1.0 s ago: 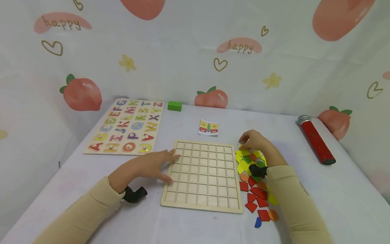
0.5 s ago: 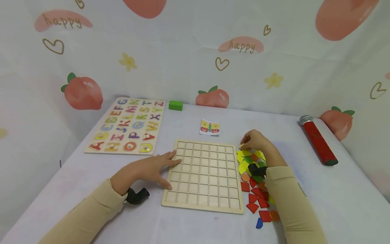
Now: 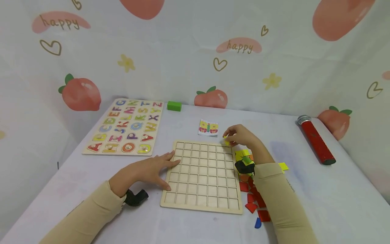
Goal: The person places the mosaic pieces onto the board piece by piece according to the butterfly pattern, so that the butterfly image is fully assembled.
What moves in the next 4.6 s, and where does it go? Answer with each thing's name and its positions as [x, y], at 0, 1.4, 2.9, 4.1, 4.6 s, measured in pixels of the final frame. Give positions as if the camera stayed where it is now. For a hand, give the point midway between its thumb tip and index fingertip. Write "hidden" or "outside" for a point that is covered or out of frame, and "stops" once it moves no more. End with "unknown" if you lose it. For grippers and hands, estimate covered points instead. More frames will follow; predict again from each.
yellow square mosaic tile: [226, 143] [179, 153] stops
yellow square mosaic tile: [246, 152] [246, 152] [246, 152] [245, 149] [221, 141]
right hand: [223, 139] [177, 152] [238, 145] [246, 149] [222, 140]

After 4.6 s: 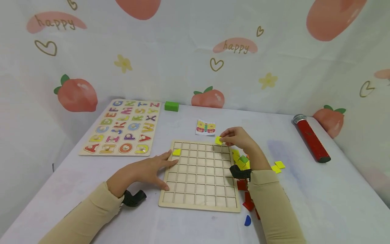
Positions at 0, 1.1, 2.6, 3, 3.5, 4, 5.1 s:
yellow square mosaic tile: [219, 140] [185, 152] stops
right hand: [219, 139] [183, 152] [219, 143] [235, 149] [238, 153] [236, 154] [238, 157]

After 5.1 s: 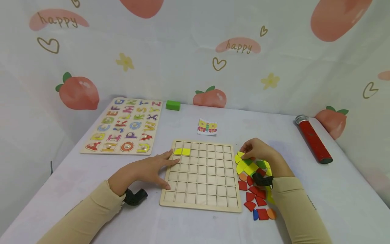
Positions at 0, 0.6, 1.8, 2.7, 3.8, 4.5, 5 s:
yellow rounded mosaic tile: [240, 155] [233, 148] [196, 148] [194, 153] stops
right hand: [240, 157] [230, 148] [194, 147] [193, 152] [244, 144] [251, 156] [251, 157]

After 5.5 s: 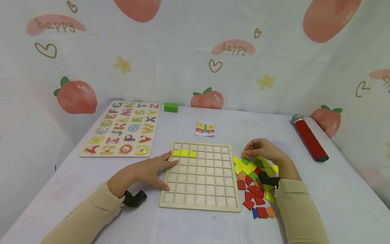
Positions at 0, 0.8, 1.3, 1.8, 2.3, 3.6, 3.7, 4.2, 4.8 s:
orange round mosaic tile: [246, 154] [205, 148] [200, 154] stops
yellow rounded mosaic tile: [236, 160] [236, 160] [236, 160] [236, 160] [236, 160] [236, 159] [236, 159] [230, 155] [210, 155]
right hand: [244, 153] [205, 147] [200, 153] [200, 154] [205, 151] [234, 160] [234, 160] [230, 154] [209, 153]

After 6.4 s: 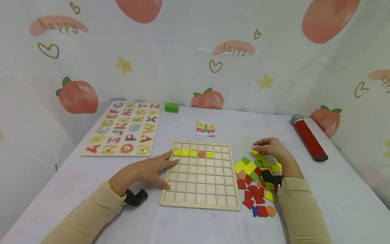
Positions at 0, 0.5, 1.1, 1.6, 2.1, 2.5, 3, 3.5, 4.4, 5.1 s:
yellow square mosaic tile: [255, 152] [254, 151] [254, 150] [245, 147] [223, 153] [218, 155] stops
right hand: [252, 147] [254, 152] [254, 150] [244, 147] [223, 151] [218, 154] [223, 154] [235, 169] [237, 170] [237, 173]

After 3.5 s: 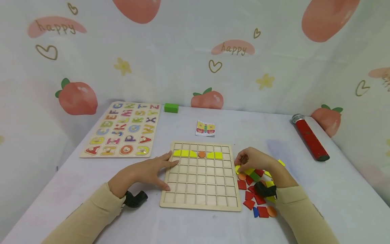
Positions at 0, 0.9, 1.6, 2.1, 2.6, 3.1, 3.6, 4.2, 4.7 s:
yellow mosaic tile: [238, 169] [238, 169] [238, 169] [238, 169] [240, 172] [240, 169] [238, 162] [228, 150] [226, 154]
right hand: [235, 170] [237, 170] [238, 174] [238, 175] [238, 175] [239, 172] [235, 163] [227, 150] [225, 154]

